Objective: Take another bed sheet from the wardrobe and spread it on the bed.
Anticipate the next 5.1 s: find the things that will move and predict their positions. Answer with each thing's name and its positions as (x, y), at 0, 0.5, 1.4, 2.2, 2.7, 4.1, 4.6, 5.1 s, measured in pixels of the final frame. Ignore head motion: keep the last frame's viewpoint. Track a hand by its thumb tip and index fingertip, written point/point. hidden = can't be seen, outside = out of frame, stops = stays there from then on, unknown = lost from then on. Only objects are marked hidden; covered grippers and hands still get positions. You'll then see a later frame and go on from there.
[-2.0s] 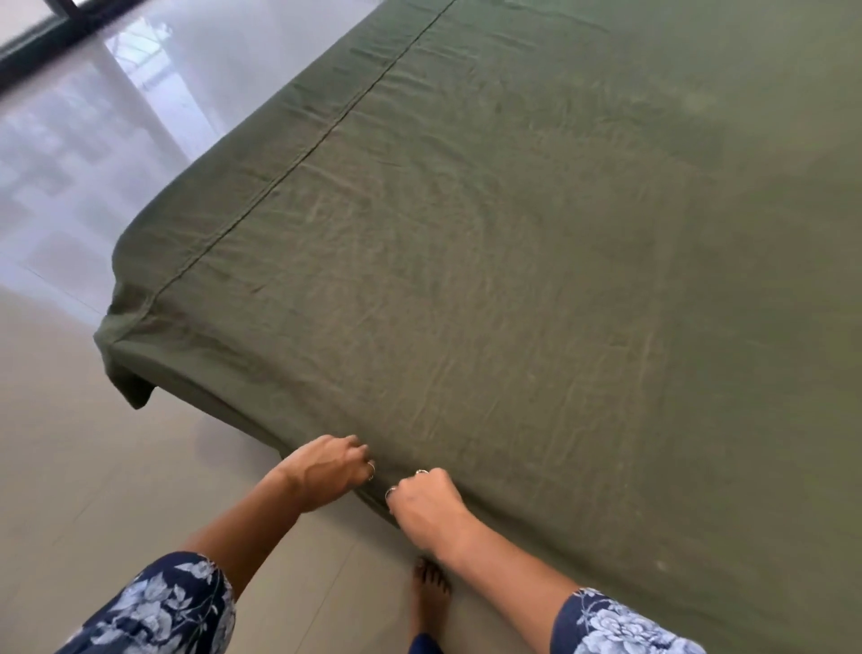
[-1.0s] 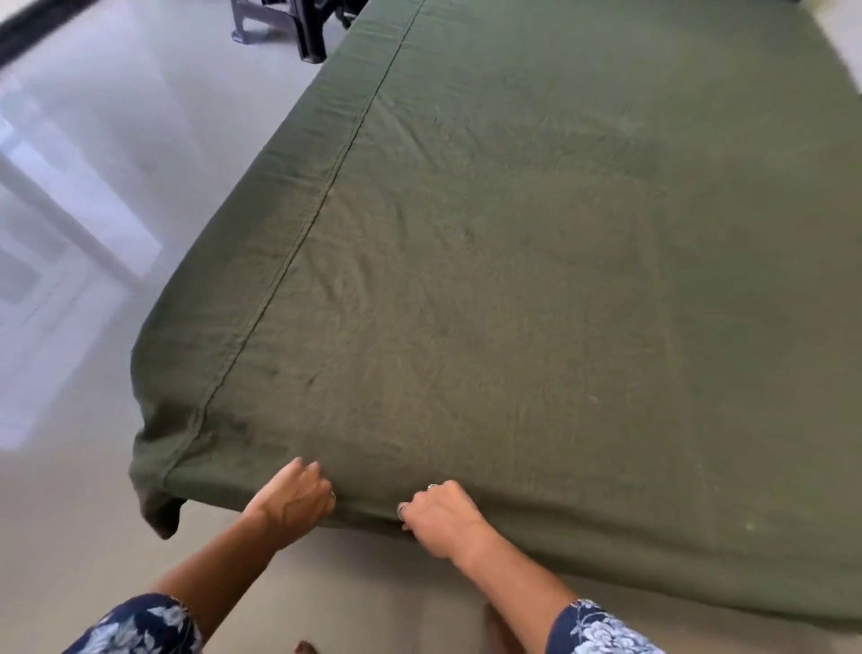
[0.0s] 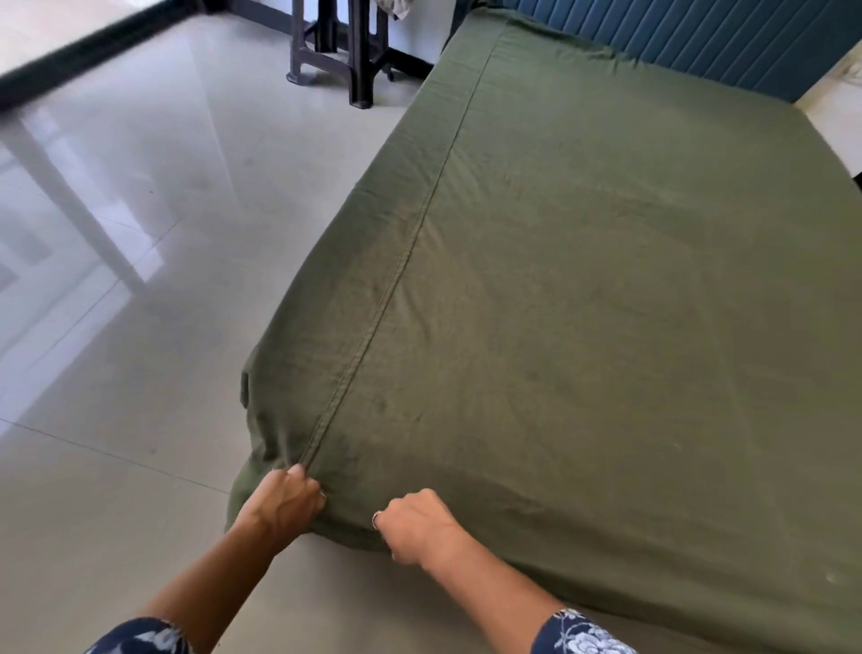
olive green bed sheet: (593, 276) (543, 265) (525, 219) (516, 175) (504, 171) (529, 189) (519, 157) (524, 138)
left hand: (308, 495)/(315, 490) (288, 449)/(245, 468) (241, 359)/(236, 361) (296, 277)/(287, 274) (307, 250)/(287, 256) (373, 182)/(364, 187) (382, 142)/(371, 154) (391, 134)/(384, 133)
right hand: (396, 522)/(388, 515) (325, 464)/(342, 454) (246, 406)/(250, 399) (287, 301)/(297, 310) (286, 249)/(301, 262) (355, 194)/(359, 196) (351, 175)/(353, 175) (374, 147)/(376, 149)

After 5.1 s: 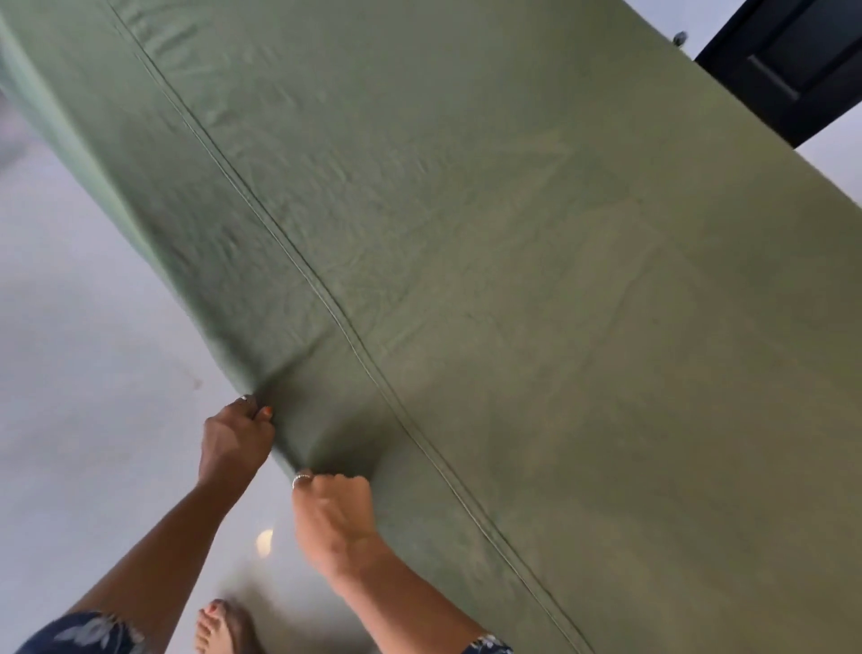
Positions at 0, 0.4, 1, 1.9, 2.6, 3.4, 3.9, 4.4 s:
olive green bed sheet: (498, 276) (461, 242) (423, 201) (351, 137) (302, 55) outside outside outside
left hand: (258, 412)/(256, 432) (221, 337)/(226, 378) (179, 305)/(179, 325) (121, 225)/(126, 242) (49, 126)/(54, 150) outside/(9, 78) outside outside
right hand: (313, 504)/(303, 489) (257, 422)/(266, 409) (216, 368)/(214, 368) (135, 274)/(152, 272) (83, 157)/(89, 160) (33, 77)/(35, 83) (10, 7)/(45, 17) outside/(5, 14)

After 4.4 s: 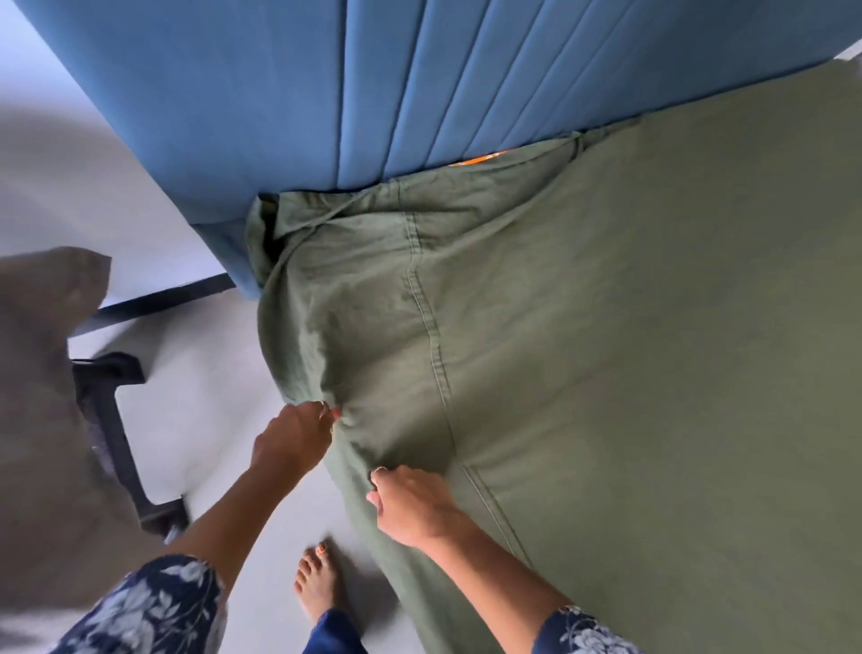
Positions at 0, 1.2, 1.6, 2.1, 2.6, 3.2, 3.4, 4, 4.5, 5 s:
olive green bed sheet: (606, 364) (587, 233) (560, 241) (535, 244) (532, 286) (517, 291) (524, 290) (537, 278) (553, 285) (547, 284)
left hand: (334, 406)/(322, 427) (355, 192)/(349, 203) (333, 239)/(320, 203) unknown
right hand: (372, 488)/(380, 483) (410, 175)/(400, 160) (395, 220)/(384, 184) (357, 194)/(365, 205) (486, 193)/(486, 178) (508, 167)/(503, 161) (512, 178)/(507, 170) (513, 164)/(507, 150) (500, 180)/(512, 169) (490, 159)/(496, 160)

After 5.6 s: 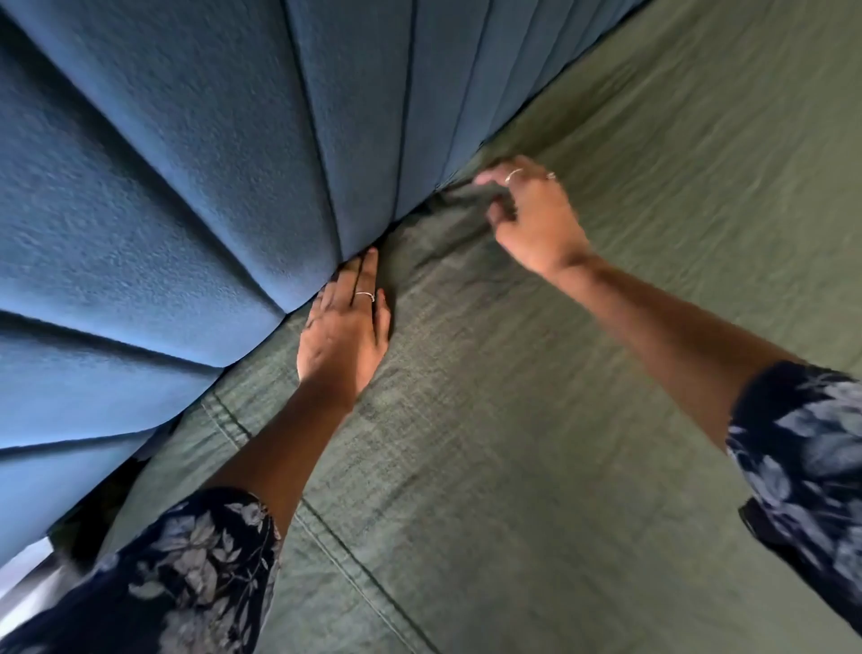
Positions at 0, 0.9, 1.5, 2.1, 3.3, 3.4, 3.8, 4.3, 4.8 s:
olive green bed sheet: (572, 405) (585, 335) (583, 312) (566, 393) (523, 543) (535, 566) (602, 557) (734, 456) (779, 287)
left hand: (377, 295)/(365, 252) (370, 304)/(355, 275) (369, 307)/(352, 275) (369, 303)/(352, 269) (101, 555)/(110, 560) (106, 566)/(103, 571) (144, 599)/(144, 607) (418, 425)/(395, 369) (581, 216)/(543, 159)
right hand: (494, 202)/(474, 181) (503, 144)/(486, 152) (526, 108)/(538, 91) (499, 240)/(531, 207) outside outside outside outside (569, 408)/(615, 416)

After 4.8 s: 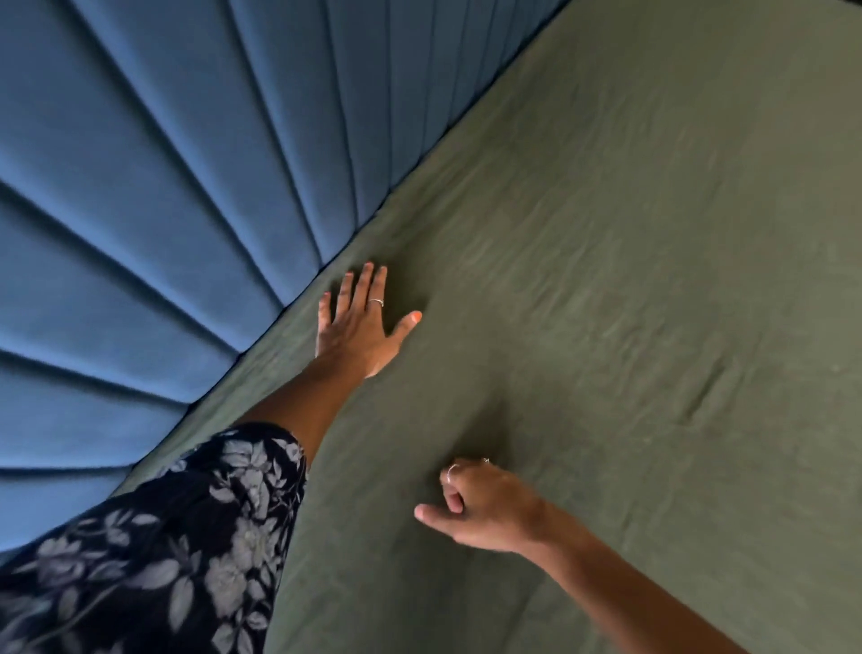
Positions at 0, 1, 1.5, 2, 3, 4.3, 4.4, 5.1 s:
olive green bed sheet: (606, 351) (512, 292) (532, 242) (542, 252) (450, 432) outside outside outside
left hand: (416, 312)/(378, 265) (394, 325)/(371, 281) (393, 324)/(372, 279) (393, 323)/(372, 279) (186, 481)/(190, 436) outside outside outside
right hand: (416, 511)/(461, 512) (409, 164)/(419, 180) (426, 176)/(427, 162) (418, 191)/(433, 181) (226, 399)/(261, 359) outside outside outside

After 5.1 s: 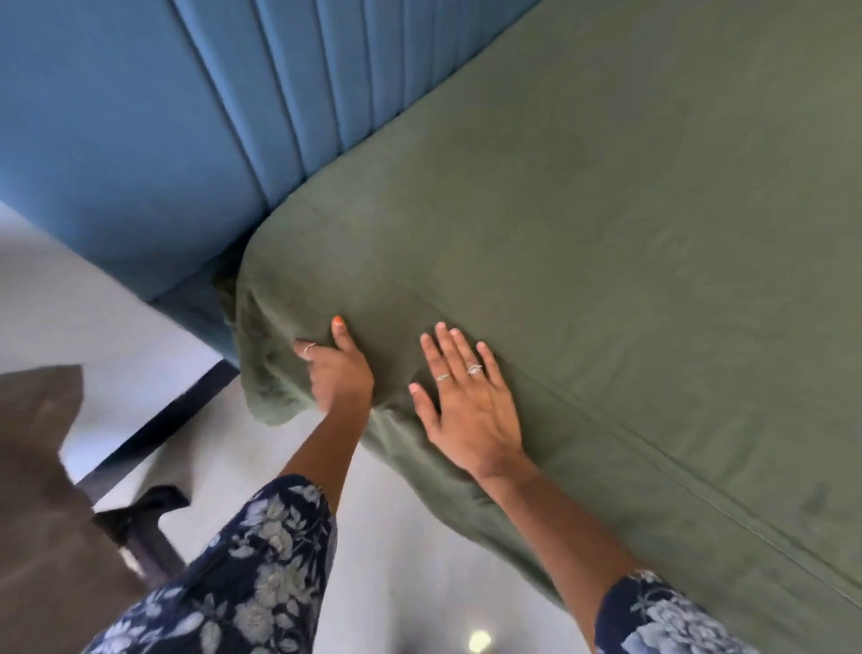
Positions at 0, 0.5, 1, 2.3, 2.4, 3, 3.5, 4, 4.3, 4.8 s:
olive green bed sheet: (620, 297) (804, 376) outside outside outside (601, 478) (483, 359) (478, 357) (483, 363) (516, 372)
left hand: (335, 320)/(293, 344) (673, 353)/(656, 285) (717, 547)/(725, 448) outside outside/(799, 604) (315, 397)/(287, 362) (255, 319)/(229, 292) (265, 316)/(249, 296) (246, 292)/(274, 301) (303, 351)/(305, 337)
right hand: (419, 383)/(432, 337) (690, 405)/(704, 346) (712, 535)/(720, 451) outside outside (477, 531)/(475, 471) (393, 452)/(386, 394) (397, 454)/(394, 395) (396, 453)/(392, 394) (394, 450)/(385, 395)

